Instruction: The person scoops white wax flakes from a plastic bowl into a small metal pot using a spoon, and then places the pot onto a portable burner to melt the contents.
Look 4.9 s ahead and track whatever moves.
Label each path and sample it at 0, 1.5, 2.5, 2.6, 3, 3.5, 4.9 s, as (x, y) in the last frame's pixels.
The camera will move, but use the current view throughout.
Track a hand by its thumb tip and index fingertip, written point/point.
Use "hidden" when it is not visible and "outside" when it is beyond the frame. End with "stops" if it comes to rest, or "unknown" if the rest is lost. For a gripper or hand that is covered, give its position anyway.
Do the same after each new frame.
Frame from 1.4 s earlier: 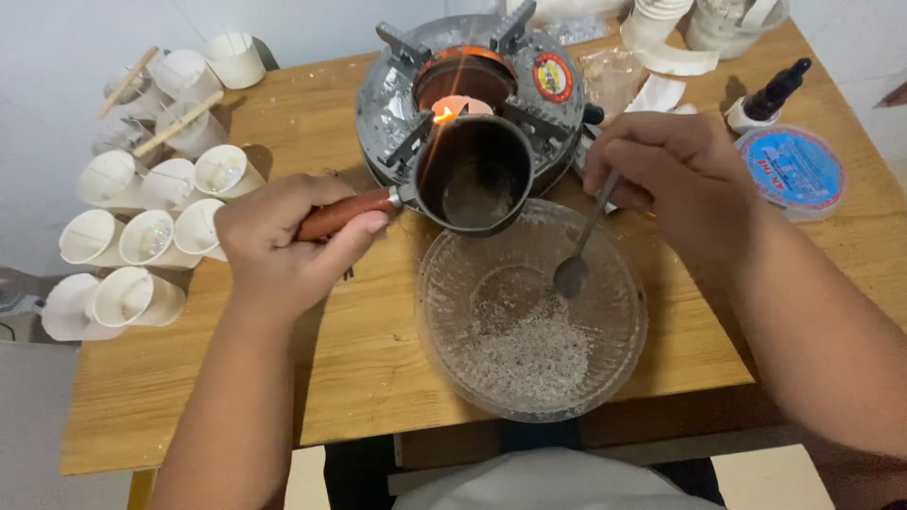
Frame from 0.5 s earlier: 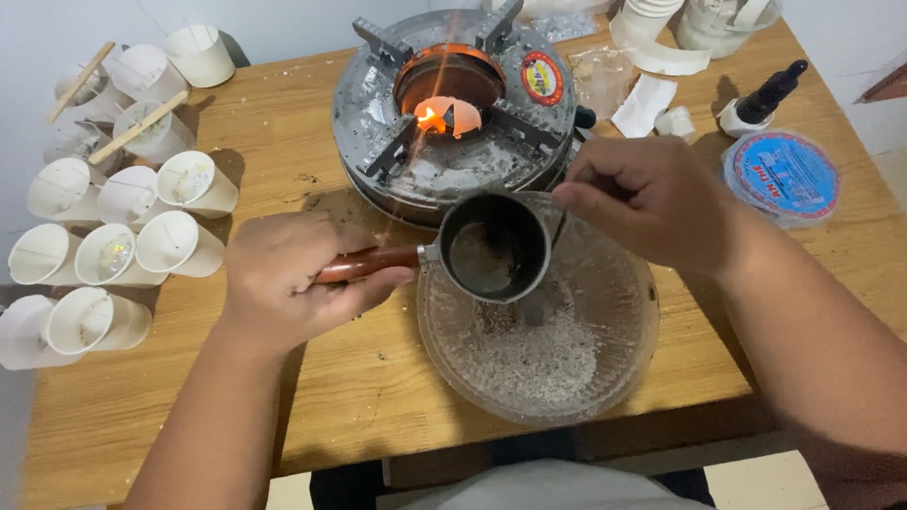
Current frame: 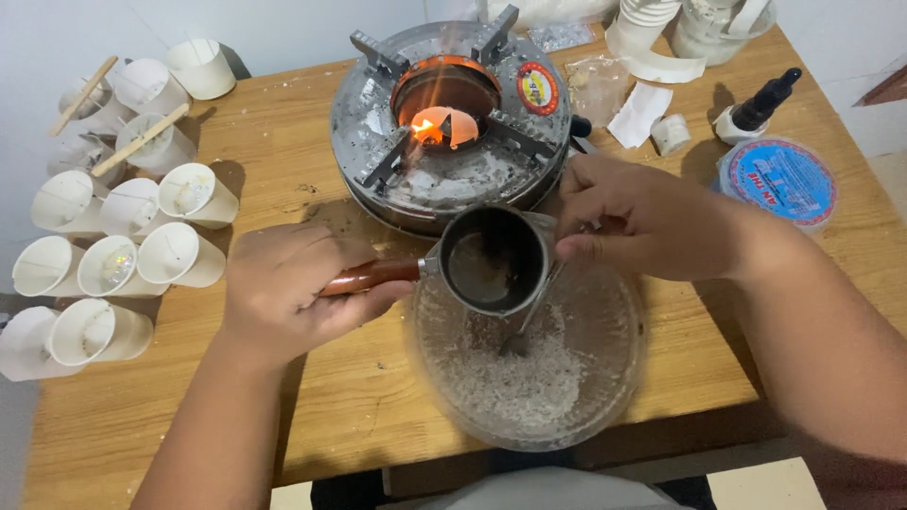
small metal pot with wooden handle: (485, 261) (496, 277) (484, 260) stops
metal spoon: (539, 300) (554, 191) (583, 276) (566, 278) (546, 307) (563, 305) (615, 286)
left hand: (409, 287)/(371, 266) (418, 300)/(343, 289) (412, 280)/(351, 268) (414, 280)/(343, 274) (413, 276)/(340, 279) (415, 280)/(347, 273) (412, 284)/(324, 283)
right hand: (561, 253)/(566, 265) (658, 110)/(639, 138) (575, 210)/(624, 220) (562, 218)/(607, 230) (579, 251)/(575, 257) (585, 241)/(599, 262) (651, 213)/(657, 201)

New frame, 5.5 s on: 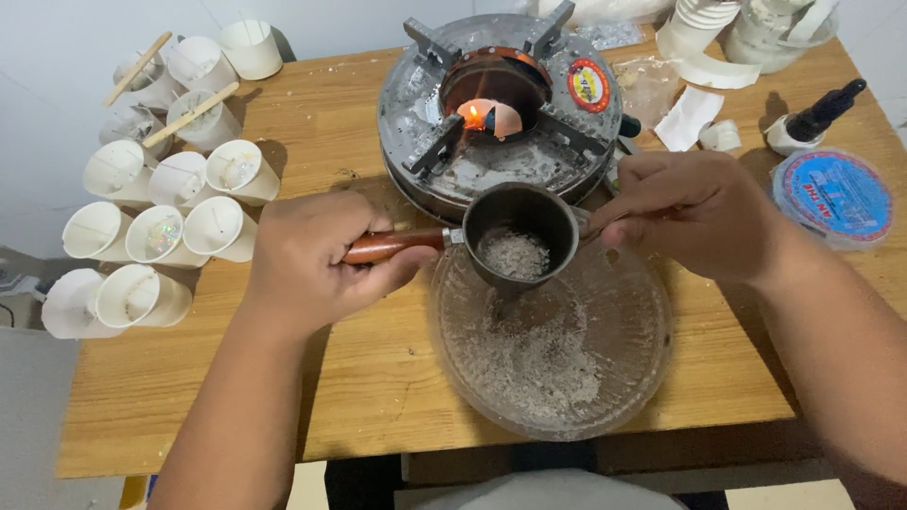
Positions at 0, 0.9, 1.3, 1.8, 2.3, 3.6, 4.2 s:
small metal pot with wooden handle: (512, 235) (519, 248) (521, 254) (524, 257) (537, 276) stops
metal spoon: (578, 241) (590, 309) (617, 314) (627, 294) (640, 265) (589, 228) (588, 242)
left hand: (432, 255)/(381, 251) (444, 261)/(376, 258) (446, 265)/(375, 263) (447, 274)/(379, 258) (450, 293)/(390, 263) stops
right hand: (607, 235)/(585, 223) (633, 282)/(631, 287) (649, 271)/(650, 287) (660, 246)/(657, 258) (679, 205)/(684, 220) (662, 200)/(650, 191) (652, 226)/(649, 208)

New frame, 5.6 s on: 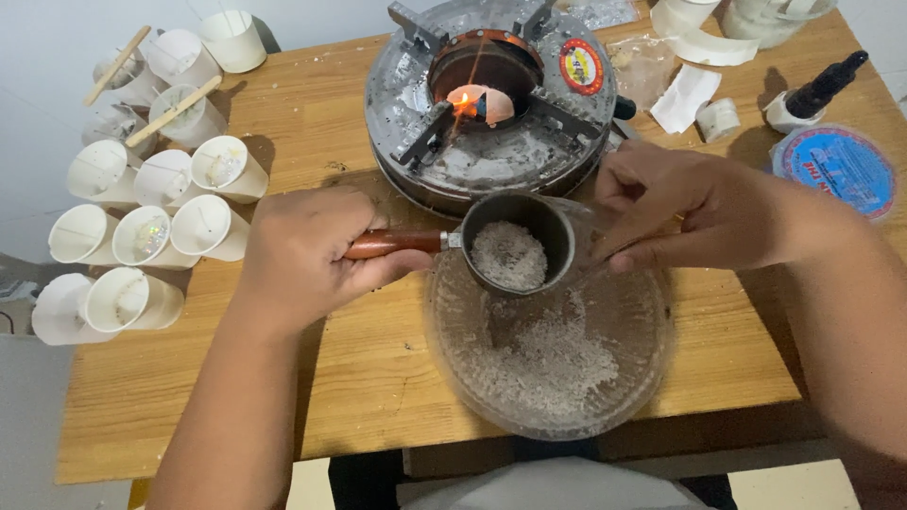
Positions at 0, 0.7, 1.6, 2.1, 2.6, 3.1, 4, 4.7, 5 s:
small metal pot with wooden handle: (509, 242) (514, 247) (519, 258) (526, 277) (526, 274) (519, 264) (517, 259) (517, 264) (520, 268)
metal spoon: (578, 273) (621, 288) (646, 257) (602, 209) (578, 221) (629, 244) (638, 274) (645, 253) (638, 219)
left hand: (432, 257)/(341, 257) (437, 264)/(361, 253) (441, 271)/(363, 261) (448, 288)/(386, 262) (445, 286)/(383, 262) (440, 276)/(375, 259) (441, 270)/(360, 262) (442, 271)/(359, 266) (445, 279)/(370, 267)
right hand: (619, 266)/(588, 264) (650, 241)/(645, 261) (672, 192)/(701, 219) (659, 157)/(661, 181) (657, 192)/(644, 172) (667, 175)/(663, 190) (657, 217)/(669, 231) (673, 190)/(659, 202) (671, 160)/(701, 190)

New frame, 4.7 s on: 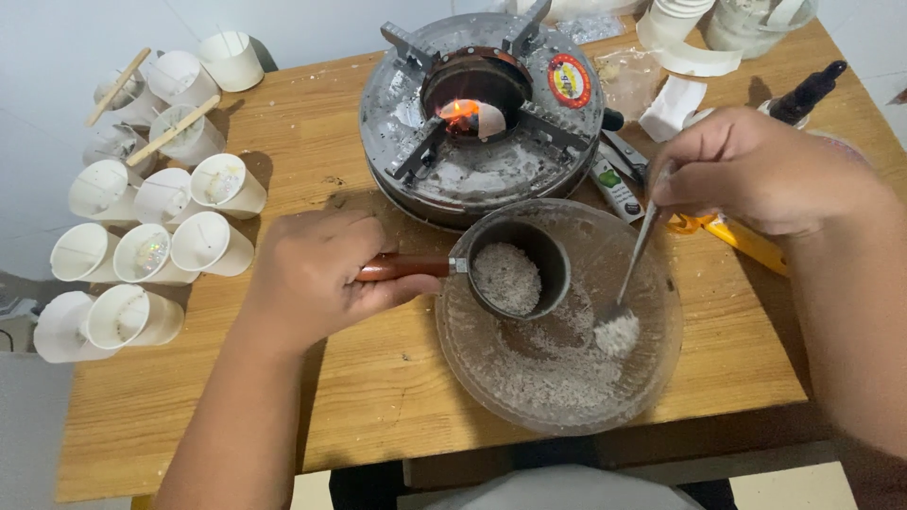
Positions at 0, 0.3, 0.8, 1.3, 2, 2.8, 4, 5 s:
small metal pot with wooden handle: (510, 269) (514, 274) (519, 276) (515, 267) (511, 261) (512, 261) (517, 258) (491, 236)
metal spoon: (636, 256) (628, 223) (590, 191) (642, 254) (583, 324) (626, 285) (595, 187) (599, 230)
left hand: (438, 277)/(357, 274) (441, 286)/(368, 275) (443, 293)/(369, 276) (437, 283)/(370, 267) (437, 279)/(370, 262) (438, 282)/(370, 263) (434, 279)/(376, 265) (405, 258)/(340, 254)
right hand: (661, 195)/(649, 207) (658, 166)/(687, 195) (667, 151)/(660, 154) (684, 187)/(696, 193) (646, 286)/(610, 297) (653, 225)/(653, 253) (687, 143)/(665, 145) (638, 168)/(632, 188)

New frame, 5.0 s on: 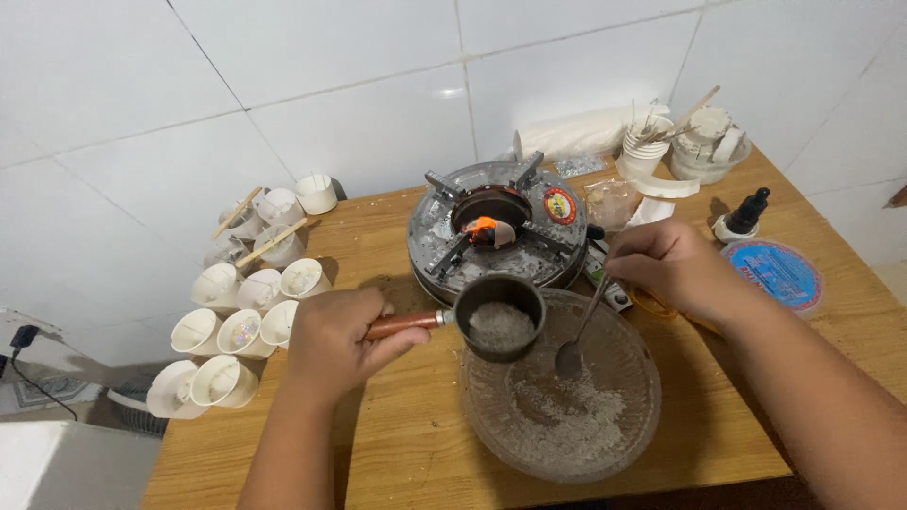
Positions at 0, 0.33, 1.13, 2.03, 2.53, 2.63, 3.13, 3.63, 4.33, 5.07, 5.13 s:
small metal pot with wooden handle: (492, 316) (477, 245) (464, 197) (478, 218) (482, 209) stops
metal spoon: (587, 315) (587, 332) (588, 349) stops
left hand: (425, 332)/(377, 329) (410, 275)/(370, 283) (422, 267)/(401, 266) (448, 277)/(426, 283) (451, 275)/(426, 275) (450, 274)/(427, 274) (444, 271)/(419, 276) (443, 270)/(418, 269) stops
right hand: (610, 265)/(608, 281) (596, 284)/(594, 299) (607, 244)/(598, 219) (599, 237)/(590, 229) (593, 232)/(583, 226) (596, 232)/(584, 228) (606, 235)/(594, 227) stops

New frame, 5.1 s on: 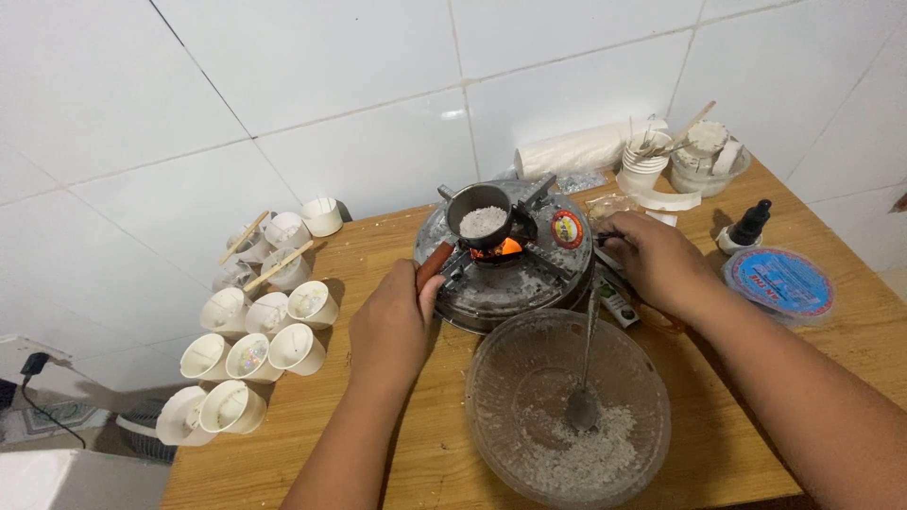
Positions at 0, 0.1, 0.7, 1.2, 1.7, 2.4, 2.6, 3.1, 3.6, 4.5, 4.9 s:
metal spoon: (587, 357) (587, 357) (587, 357) (587, 357) (587, 357) (590, 358) (580, 378) (563, 422) (540, 405) (534, 370) (523, 364)
clear plastic bowl of wax flakes: (568, 408) (568, 408) (568, 408) (568, 408) (568, 408) (568, 408) (575, 416) (570, 400) (569, 399) (558, 388) (555, 389)
left hand: (442, 280)/(418, 283) (441, 279)/(418, 282) (440, 277)/(419, 274) (447, 278)/(421, 268) (445, 293)/(395, 254) (507, 380)/(463, 374) (517, 422)/(514, 368) (491, 376)/(523, 322) (493, 368)/(518, 317) (474, 323)/(528, 305) (471, 324)/(528, 305)
right hand: (608, 241)/(598, 240) (607, 240)/(597, 237) (611, 239)/(603, 234) (609, 239)/(603, 234) (645, 232)/(631, 212) (584, 290)/(614, 311) (584, 345)/(590, 347) (602, 423)/(576, 424) (588, 440)/(561, 426) (584, 392)/(553, 373) (578, 390)/(546, 372)

